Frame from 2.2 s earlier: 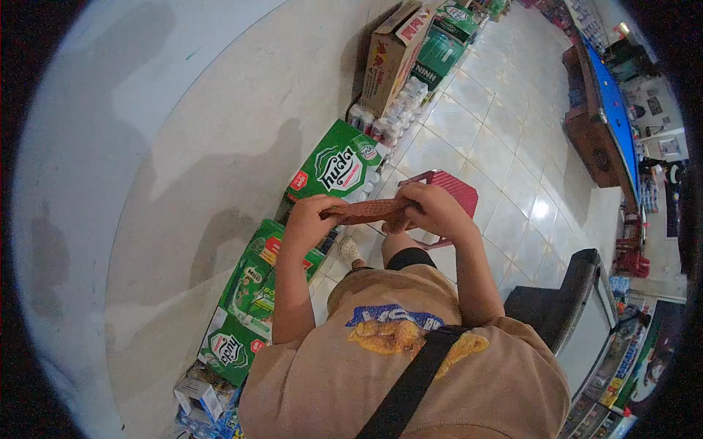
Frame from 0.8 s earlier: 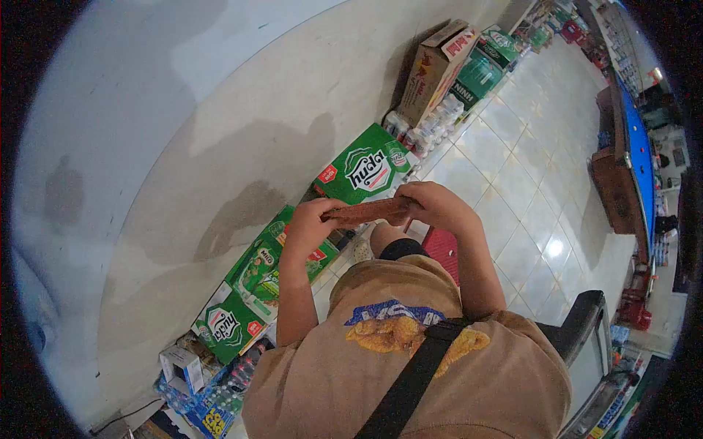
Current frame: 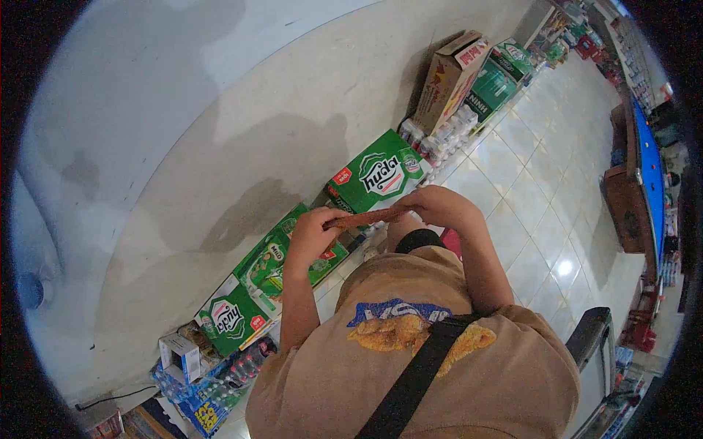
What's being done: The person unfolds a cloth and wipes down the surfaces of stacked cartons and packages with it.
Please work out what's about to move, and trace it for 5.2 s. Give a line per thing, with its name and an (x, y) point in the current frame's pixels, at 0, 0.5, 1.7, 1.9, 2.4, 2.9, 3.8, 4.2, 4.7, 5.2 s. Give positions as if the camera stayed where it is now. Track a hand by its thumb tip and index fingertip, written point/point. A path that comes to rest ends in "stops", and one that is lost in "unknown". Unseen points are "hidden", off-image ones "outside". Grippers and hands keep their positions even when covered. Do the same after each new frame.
brown cloth: (365, 218) (390, 194) (393, 192) (398, 204) (420, 153) (403, 158) (395, 143) (387, 169) (377, 175) (374, 178)
left hand: (342, 227)/(346, 216) (361, 200)/(366, 189) (370, 212)/(369, 206) (372, 216)/(370, 212) (402, 168)/(397, 170) (410, 192)/(391, 174) (367, 165)/(365, 153) (378, 203)/(378, 197) (380, 184)/(370, 169) (392, 195)/(375, 181)
right hand: (418, 215)/(395, 210) (436, 191)/(416, 186) (422, 174)/(413, 177) (422, 177)/(414, 179) (444, 137)/(434, 138) (420, 163)/(413, 162) (430, 122)/(422, 116) (428, 161)/(422, 160) (385, 173)/(373, 159) (397, 184)/(380, 169)

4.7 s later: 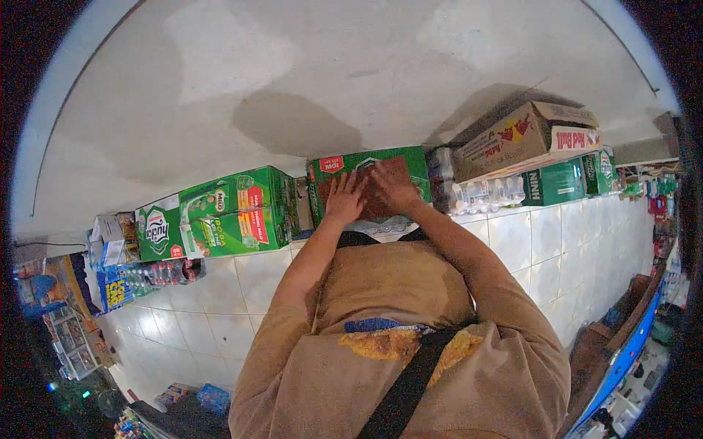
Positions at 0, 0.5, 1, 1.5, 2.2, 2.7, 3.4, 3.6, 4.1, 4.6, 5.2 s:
brown cloth: (368, 189) (365, 189) (364, 185) (364, 188) (368, 189) (381, 174) (391, 166) stops
left hand: (364, 201)/(365, 177) (371, 218)/(364, 191) (371, 213)/(365, 190) (369, 211)/(365, 190) (369, 213)/(365, 192) (385, 193)/(385, 173) (394, 174)/(391, 156) stops
right hand: (378, 192)/(374, 168) (384, 210)/(376, 183) (386, 208)/(384, 176) (386, 207)/(384, 177) (385, 207)/(384, 179) (392, 189)/(395, 166) unknown

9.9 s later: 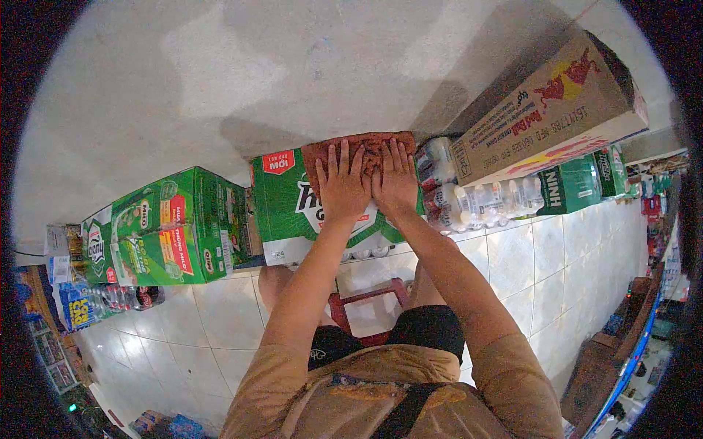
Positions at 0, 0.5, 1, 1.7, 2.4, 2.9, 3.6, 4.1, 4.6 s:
brown cloth: (364, 162) (363, 163) (356, 191) (312, 170) (358, 205) (291, 175) (337, 216) (357, 159) (355, 194)
left hand: (368, 173)/(359, 147) (367, 173)/(358, 146) (358, 211)/(352, 184) (317, 179)/(306, 153) (363, 227)/(359, 200) (293, 192)/(280, 165) (358, 242)/(343, 208) (372, 173)/(358, 146) (357, 224)/(350, 188)
right hand: (376, 171)/(387, 143) (376, 171)/(388, 143) (371, 201)/(382, 168) (322, 183)/(329, 150) (372, 225)/(382, 193) (300, 190)/(301, 158) (362, 247)/(354, 214) (375, 178)/(374, 148) (381, 222)/(387, 178)

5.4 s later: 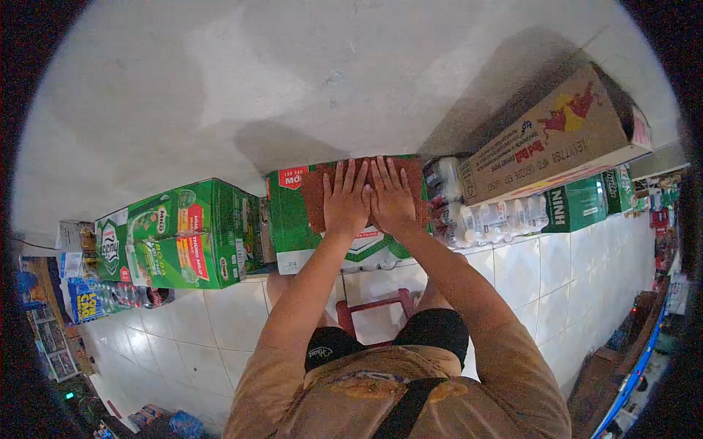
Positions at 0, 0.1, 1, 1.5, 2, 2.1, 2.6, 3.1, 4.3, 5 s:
brown cloth: (364, 192) (364, 193) (360, 195) (358, 199) (360, 209) (360, 199) (358, 196) (359, 195) (363, 223) (376, 200)
left hand: (366, 186)/(363, 162) (367, 187)/(364, 163) (360, 187)/(356, 164) (359, 191)/(354, 167) (361, 202)/(356, 177) unknown
right hand: (370, 189)/(375, 161) (370, 190)/(375, 162) (363, 190)/(368, 162) (364, 193)/(370, 166) (364, 203)/(371, 175) (364, 191)/(370, 164) (364, 189)/(369, 162) unknown

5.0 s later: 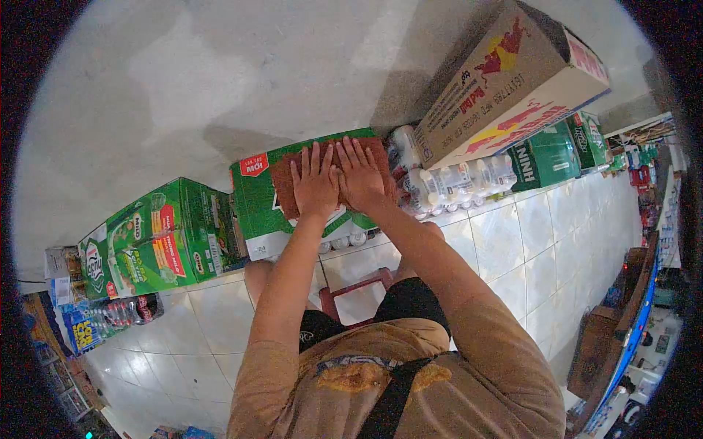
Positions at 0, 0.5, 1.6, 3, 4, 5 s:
brown cloth: (334, 176) (332, 172) (291, 190) (310, 177) (327, 212) (321, 172)
right hand: (337, 169)/(340, 143) (335, 164)/(340, 137) (292, 181)/(294, 153) (313, 170)/(314, 144) (332, 209)/(333, 181) (326, 165)/(328, 140)

